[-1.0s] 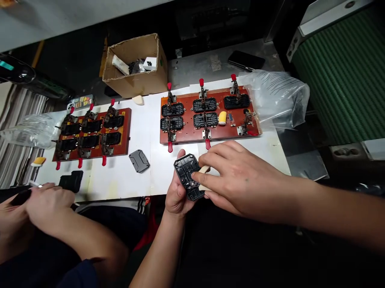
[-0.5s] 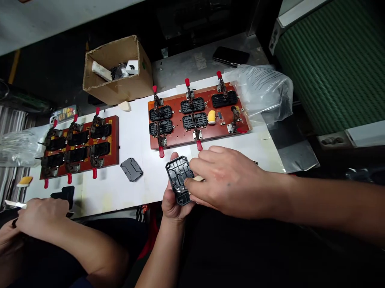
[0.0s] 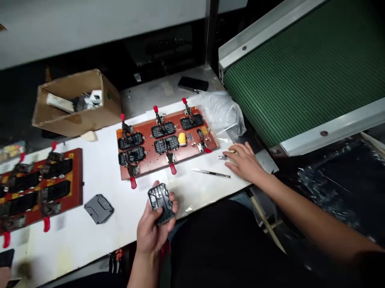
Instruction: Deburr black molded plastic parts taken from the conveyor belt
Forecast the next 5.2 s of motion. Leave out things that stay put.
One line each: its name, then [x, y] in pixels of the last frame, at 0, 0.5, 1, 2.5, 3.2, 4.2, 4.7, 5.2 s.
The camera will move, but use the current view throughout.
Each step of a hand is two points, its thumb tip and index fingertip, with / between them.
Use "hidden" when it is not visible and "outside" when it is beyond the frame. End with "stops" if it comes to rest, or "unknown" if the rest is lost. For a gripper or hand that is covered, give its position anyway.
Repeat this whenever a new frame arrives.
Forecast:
black molded plastic part: [161, 203] outside [133, 170] [190, 203] [179, 199] [196, 210] [171, 197] [179, 197]
slim craft knife: [212, 173] [200, 187] [215, 193] [210, 182] [195, 195] [210, 175] [217, 175] [217, 175]
yellow-handled deburring tool: [182, 139] [182, 139] [182, 139] [182, 139] [182, 139] [182, 139] [182, 139] [180, 169]
left hand: [166, 210]/[158, 185] [7, 114]/outside [142, 173]/[127, 154] [200, 215]/[191, 189] [190, 207]/[181, 185] [205, 221]/[198, 194] [178, 194]/[160, 185] [181, 203]/[173, 186]
right hand: [229, 164]/[227, 156] [206, 190]/[197, 188] [216, 196]/[207, 189] [200, 194]/[203, 189] [199, 201]/[187, 193] [207, 175]/[204, 171] [201, 144]/[198, 143] [180, 175]/[171, 163]

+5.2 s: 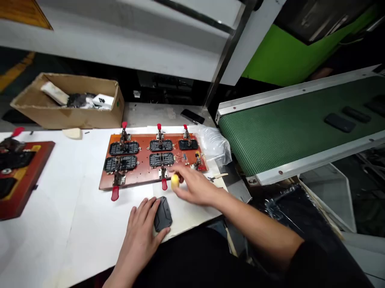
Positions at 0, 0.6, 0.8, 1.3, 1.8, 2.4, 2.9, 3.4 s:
yellow-handled deburring tool: [175, 182] [175, 219] [170, 209] [180, 220] [174, 202] [174, 199] [179, 214] [173, 199]
left hand: [162, 223]/[160, 201] [175, 227]/[166, 202] [174, 227]/[166, 202] [174, 227]/[167, 202] [174, 226]/[165, 202] stops
right hand: [174, 187]/[169, 173] [175, 214]/[170, 213] [177, 215]/[171, 215] [178, 216]/[173, 216] [172, 206]/[172, 202] [171, 206]/[172, 201] [176, 211]/[174, 209] [178, 208]/[175, 206]

